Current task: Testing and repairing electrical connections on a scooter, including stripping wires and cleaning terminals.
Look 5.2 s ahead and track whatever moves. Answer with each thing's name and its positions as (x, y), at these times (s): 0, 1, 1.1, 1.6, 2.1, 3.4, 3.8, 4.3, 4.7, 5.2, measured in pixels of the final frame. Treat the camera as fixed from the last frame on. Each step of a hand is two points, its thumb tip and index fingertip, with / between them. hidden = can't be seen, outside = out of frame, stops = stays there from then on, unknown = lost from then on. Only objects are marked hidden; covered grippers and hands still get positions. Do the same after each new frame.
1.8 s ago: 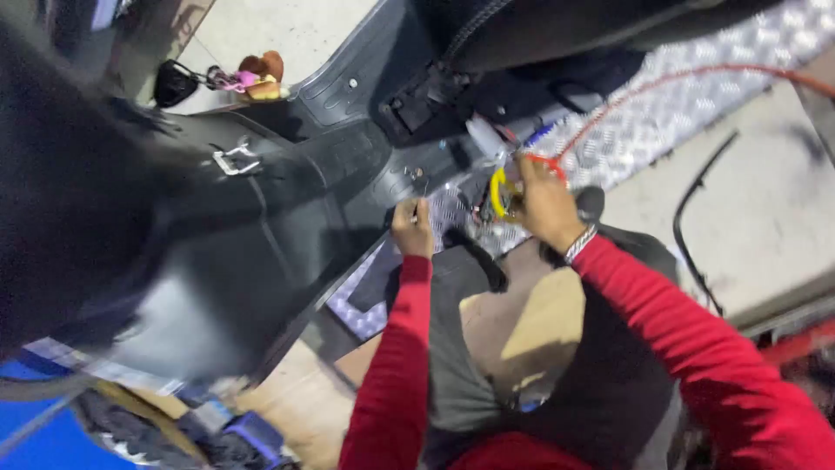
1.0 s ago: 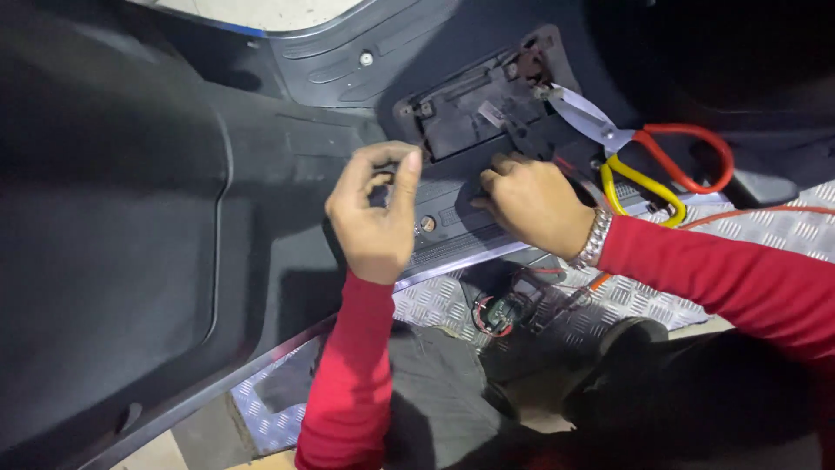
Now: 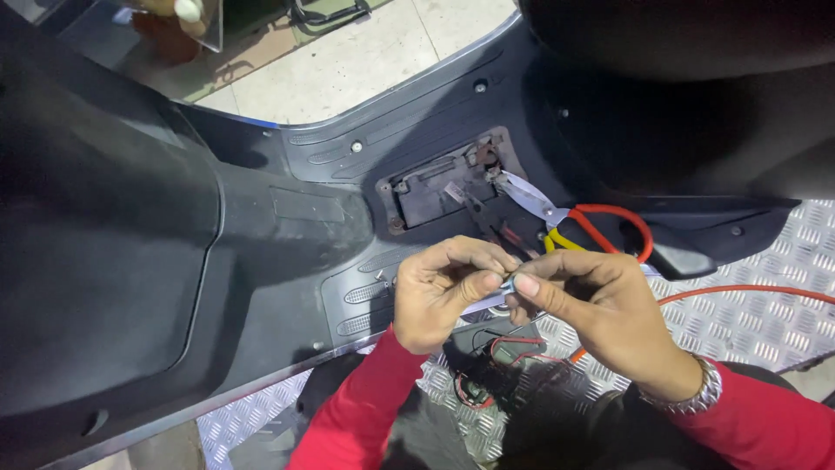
small blue blade fuse: (509, 282) (535, 261) (530, 265) (522, 271) (528, 267) (532, 287) (532, 288) (530, 286) (529, 284) (534, 273)
left hand: (499, 281)/(497, 271) (513, 276)/(510, 274) (515, 277)/(514, 272) (512, 279)/(503, 276) (519, 282)/(511, 284) (521, 289)/(517, 291) (523, 293)/(520, 290) (522, 296)/(516, 293) (525, 296)/(522, 293) (529, 286)/(526, 285)
right hand: (520, 287)/(510, 288) (548, 271)/(543, 259) (538, 275)/(534, 263) (527, 285)/(524, 265) (536, 272)/(531, 263) (541, 301)/(533, 262) (543, 303)/(530, 265) (540, 301)/(529, 278) (536, 296)/(532, 293) (544, 277)/(540, 260)

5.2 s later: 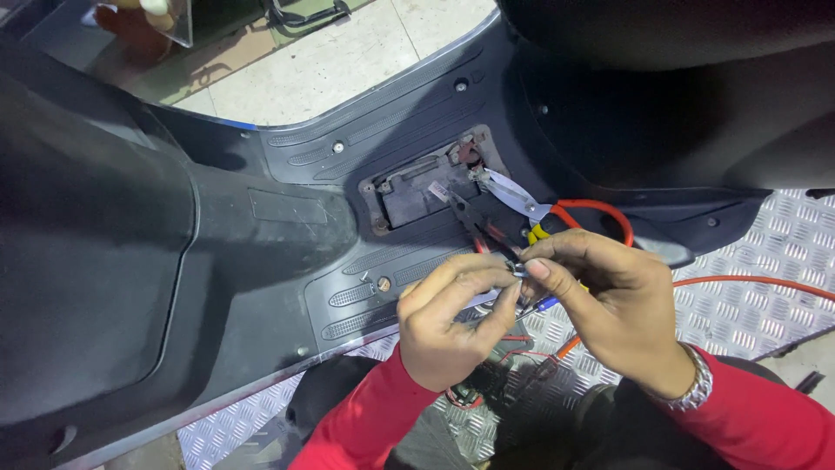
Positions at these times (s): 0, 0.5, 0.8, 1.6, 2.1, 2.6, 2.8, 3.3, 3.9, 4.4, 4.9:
small blue blade fuse: (519, 269) hidden hidden (512, 277) (511, 286) (511, 295) (512, 301) (519, 276) (515, 287) (511, 297) (513, 297)
left hand: (515, 282)/(512, 281) (508, 277)/(512, 275) (505, 283)/(502, 278) (502, 271)/(492, 281) (502, 285)/(464, 264) (504, 288)/(481, 259) (499, 274)/(480, 253) (516, 286)/(508, 282) (514, 284)/(511, 276) (501, 277)/(503, 275) (491, 273)/(503, 264)
right hand: (530, 272)/(525, 256) (523, 275)/(523, 265) (519, 293)/(520, 277) (509, 300)/(507, 285) (511, 304)/(510, 287) (511, 315)/(505, 299) (512, 322)/(509, 304) (519, 296)/(517, 282) (513, 297)/(515, 283) (509, 317)/(506, 301) (510, 315)/(509, 299)

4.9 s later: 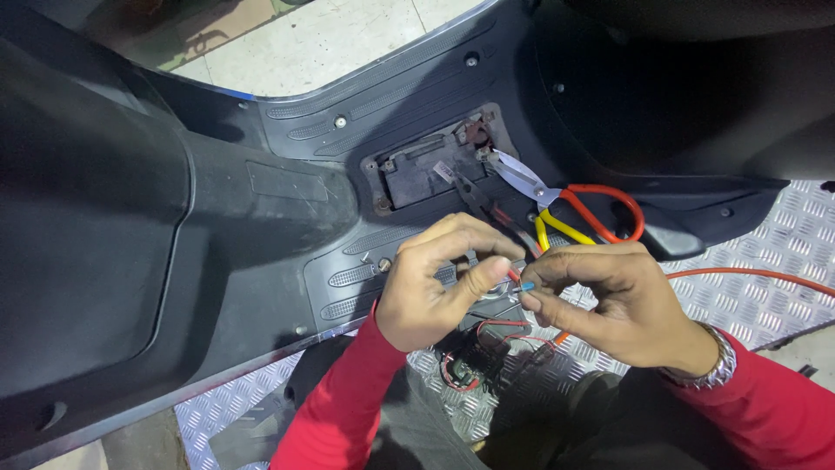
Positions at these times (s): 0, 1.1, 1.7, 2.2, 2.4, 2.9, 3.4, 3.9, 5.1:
small blue blade fuse: (526, 287) (526, 266) (523, 270) (521, 276) (519, 277) (524, 274) (521, 277) (522, 282) (531, 292)
left hand: (507, 262)/(518, 253) (517, 267)/(512, 269) (515, 265)/(508, 263) (514, 266)/(507, 265) (510, 262)/(506, 264) (489, 241)/(498, 230) (513, 267)/(508, 269) (519, 266)/(511, 266) (518, 292)/(523, 267)
right hand: (522, 306)/(521, 290) (523, 289)/(518, 278) (522, 285)/(516, 286) (520, 289)/(519, 291) (518, 290)/(516, 279) (526, 288)/(523, 282) (523, 291)/(520, 291) (520, 299)/(518, 295) (527, 308)/(519, 296)

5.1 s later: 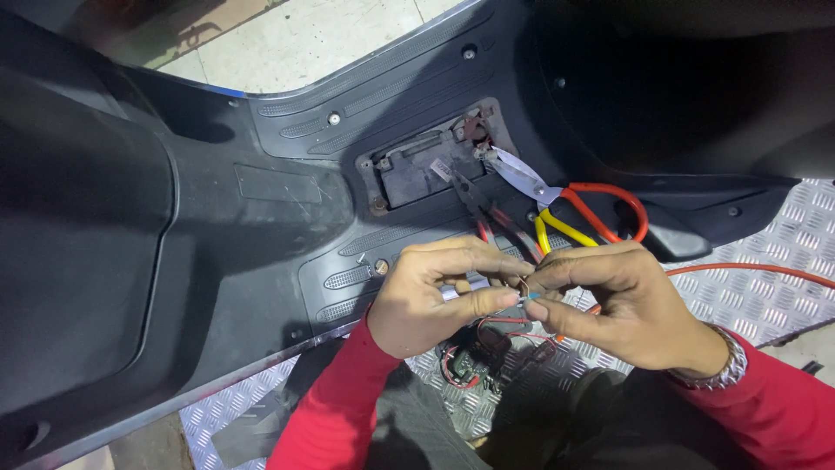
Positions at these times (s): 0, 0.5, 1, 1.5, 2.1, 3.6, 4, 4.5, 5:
small blue blade fuse: (531, 296) (529, 302) (531, 282) (534, 267) (527, 261) (546, 301) (540, 270) (556, 260) (550, 264)
left hand: (517, 297)/(522, 270) (517, 298)/(513, 289) (516, 282)/(513, 274) (521, 272)/(519, 271) (514, 270)/(511, 269) (534, 295)/(535, 290) (537, 286)/(537, 285) (533, 280)/(530, 280) (541, 281)/(531, 285)
right hand: (526, 313)/(519, 300) (529, 320)/(520, 307) (531, 298)/(528, 286) (533, 279)/(535, 276) (532, 275)/(529, 269) (548, 319)/(564, 333) (547, 285)/(543, 282) (557, 274)/(549, 264) (548, 281)/(543, 268)

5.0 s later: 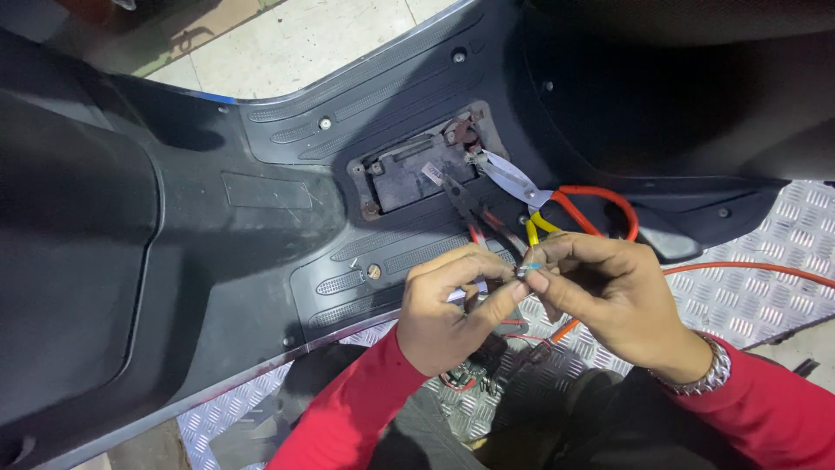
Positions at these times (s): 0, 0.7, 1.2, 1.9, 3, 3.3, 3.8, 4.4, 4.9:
small blue blade fuse: (532, 268) (533, 242) (524, 268) (522, 274) (517, 266) (515, 264) (512, 270) (512, 277) (508, 278)
left hand: (523, 285)/(514, 289) (506, 285)/(507, 293) (500, 288)/(494, 300) (500, 290)/(498, 302) (508, 277)/(511, 278) (508, 274)/(509, 275) (497, 280)/(497, 262) (499, 280)/(496, 277) (497, 281)/(497, 278)
right hand: (531, 284)/(527, 271) (538, 256)/(530, 249) (529, 284)/(521, 265) (531, 275)/(525, 269) (520, 272)/(518, 261) (525, 275)/(525, 254) (521, 281)/(518, 260) (519, 290)/(517, 262) (518, 292)/(510, 263)

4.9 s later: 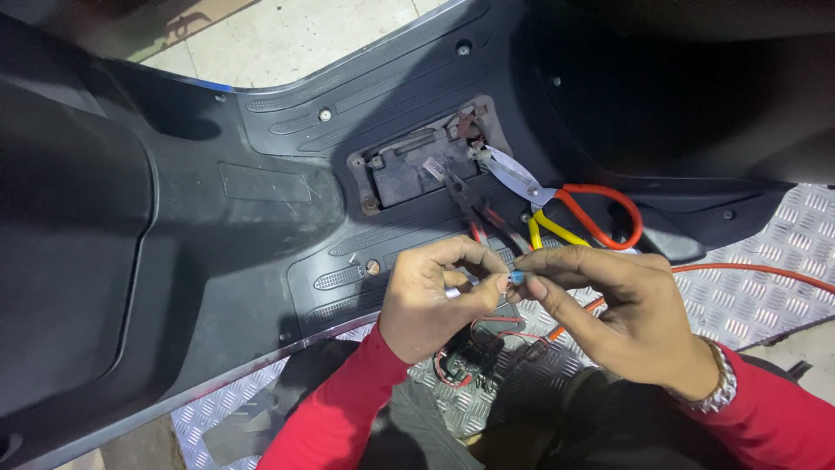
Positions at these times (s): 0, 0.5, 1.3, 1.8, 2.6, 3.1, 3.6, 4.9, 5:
left hand: (505, 279)/(504, 276) (509, 289)/(511, 282) (524, 282)/(521, 265) (523, 286)/(523, 275) (534, 301)/(537, 276) (513, 276)/(511, 263) (517, 287)/(515, 258) (501, 282)/(502, 283) (508, 287)/(504, 285)
right hand: (527, 292)/(519, 261) (519, 293)/(525, 285) (530, 270)/(540, 268) (530, 274)/(538, 269) (541, 291)/(528, 229) (522, 298)/(519, 259) (533, 284)/(536, 275) (532, 308)/(518, 270) (531, 305)/(519, 271)

